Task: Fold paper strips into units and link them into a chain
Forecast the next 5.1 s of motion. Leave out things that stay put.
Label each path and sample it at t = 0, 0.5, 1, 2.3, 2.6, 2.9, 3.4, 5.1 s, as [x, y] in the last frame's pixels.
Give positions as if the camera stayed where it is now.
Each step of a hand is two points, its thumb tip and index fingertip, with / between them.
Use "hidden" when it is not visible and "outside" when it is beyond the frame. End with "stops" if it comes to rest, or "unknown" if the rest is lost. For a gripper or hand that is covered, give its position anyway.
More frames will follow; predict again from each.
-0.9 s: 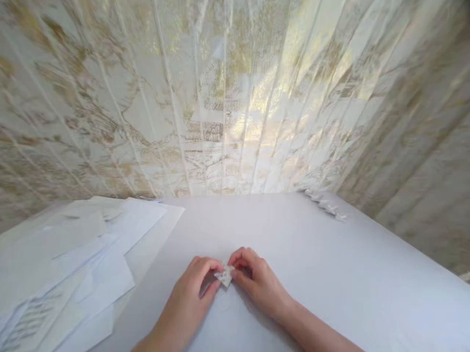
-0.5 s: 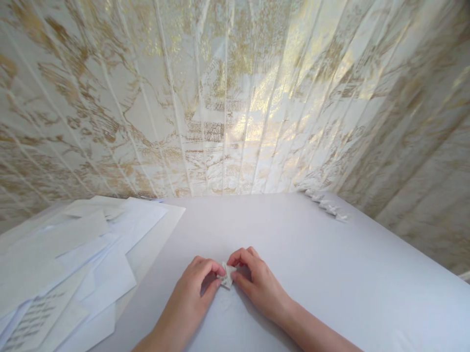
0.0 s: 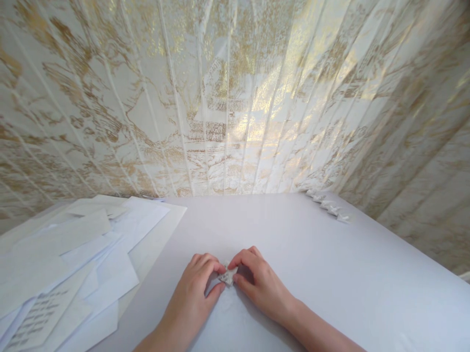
small folded paper boat: [228, 277] [229, 273] [229, 277] [231, 274] [225, 288] [226, 286] [226, 280] [242, 277]
left hand: [218, 283]/[223, 279] [221, 279]/[225, 283] [219, 271]/[220, 279] [220, 273]/[223, 275] [218, 280]/[219, 289] [220, 290]/[221, 294] [220, 284]/[215, 294] [225, 313]/[241, 308]
right hand: [241, 278]/[230, 273] [244, 281]/[234, 269] [234, 268]/[235, 275] [233, 273]/[233, 280] [229, 281]/[232, 289] [229, 289]/[231, 294] [233, 285]/[235, 289] [256, 276]/[244, 270]

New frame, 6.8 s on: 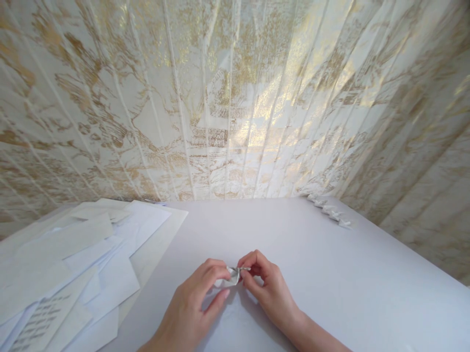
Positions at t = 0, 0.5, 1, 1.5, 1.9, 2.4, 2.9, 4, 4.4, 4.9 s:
small folded paper boat: [232, 277] [227, 278] [223, 283] [227, 283] [229, 285] [231, 288] [230, 284] [226, 276] [227, 279] [230, 283]
left hand: [222, 287]/[230, 283] [217, 284]/[220, 294] [221, 283]/[214, 277] [227, 282]/[224, 291] [228, 278]/[227, 289] [229, 280]/[229, 291] [226, 275]/[226, 282] [216, 281]/[223, 271] [214, 280]/[219, 270] [216, 280]/[219, 273]
right hand: [243, 270]/[245, 276] [239, 282]/[234, 286] [236, 286]/[241, 291] [235, 286]/[233, 280] [232, 276]/[236, 285] [229, 294]/[241, 302] [234, 289]/[242, 300] [241, 270]/[228, 268] [245, 280]/[230, 266] [249, 278]/[237, 263]

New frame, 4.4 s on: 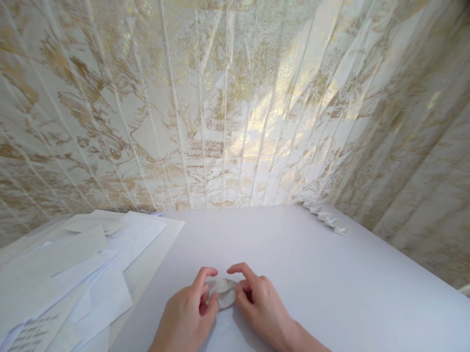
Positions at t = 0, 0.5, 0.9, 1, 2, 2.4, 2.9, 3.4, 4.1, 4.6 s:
small folded paper boat: [224, 291] [227, 295] [224, 297] [241, 287] [356, 239] [370, 240] [362, 239] [357, 243] stops
small paper sheet with writing on one side: [91, 224] [91, 224] [91, 224] [91, 224] [91, 224] [91, 224] [91, 224] [91, 224] [76, 248] [170, 269]
left hand: [210, 293]/[216, 282] [213, 293]/[216, 286] [209, 280]/[213, 281] [208, 280]/[212, 281] [212, 282]/[211, 284] [212, 283]/[211, 285] [213, 283]/[212, 287] [211, 285]/[216, 287] [63, 257]/[54, 263] [155, 264]/[160, 268]
right hand: [242, 292]/[227, 277] [246, 290]/[234, 274] [231, 287]/[228, 293] [248, 274]/[244, 280] [347, 236]/[347, 229] [358, 235]/[361, 230] [354, 235]/[356, 230] [324, 247]/[319, 245] [218, 343]/[197, 341] [222, 314]/[221, 283]

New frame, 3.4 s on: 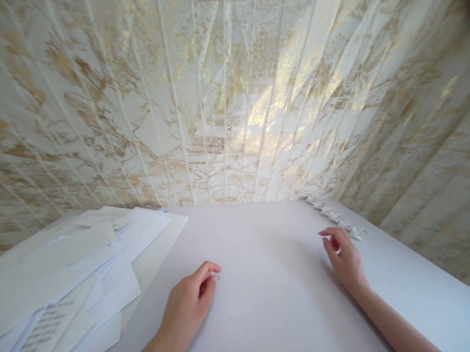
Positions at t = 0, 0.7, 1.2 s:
small paper sheet with writing on one side: [99, 221] [90, 242] [176, 261]
left hand: [214, 277]/[219, 280] [76, 250]/[69, 256] [159, 256]/[165, 260]
right hand: [328, 242]/[322, 240] [221, 332]/[201, 328] [225, 304]/[224, 275]

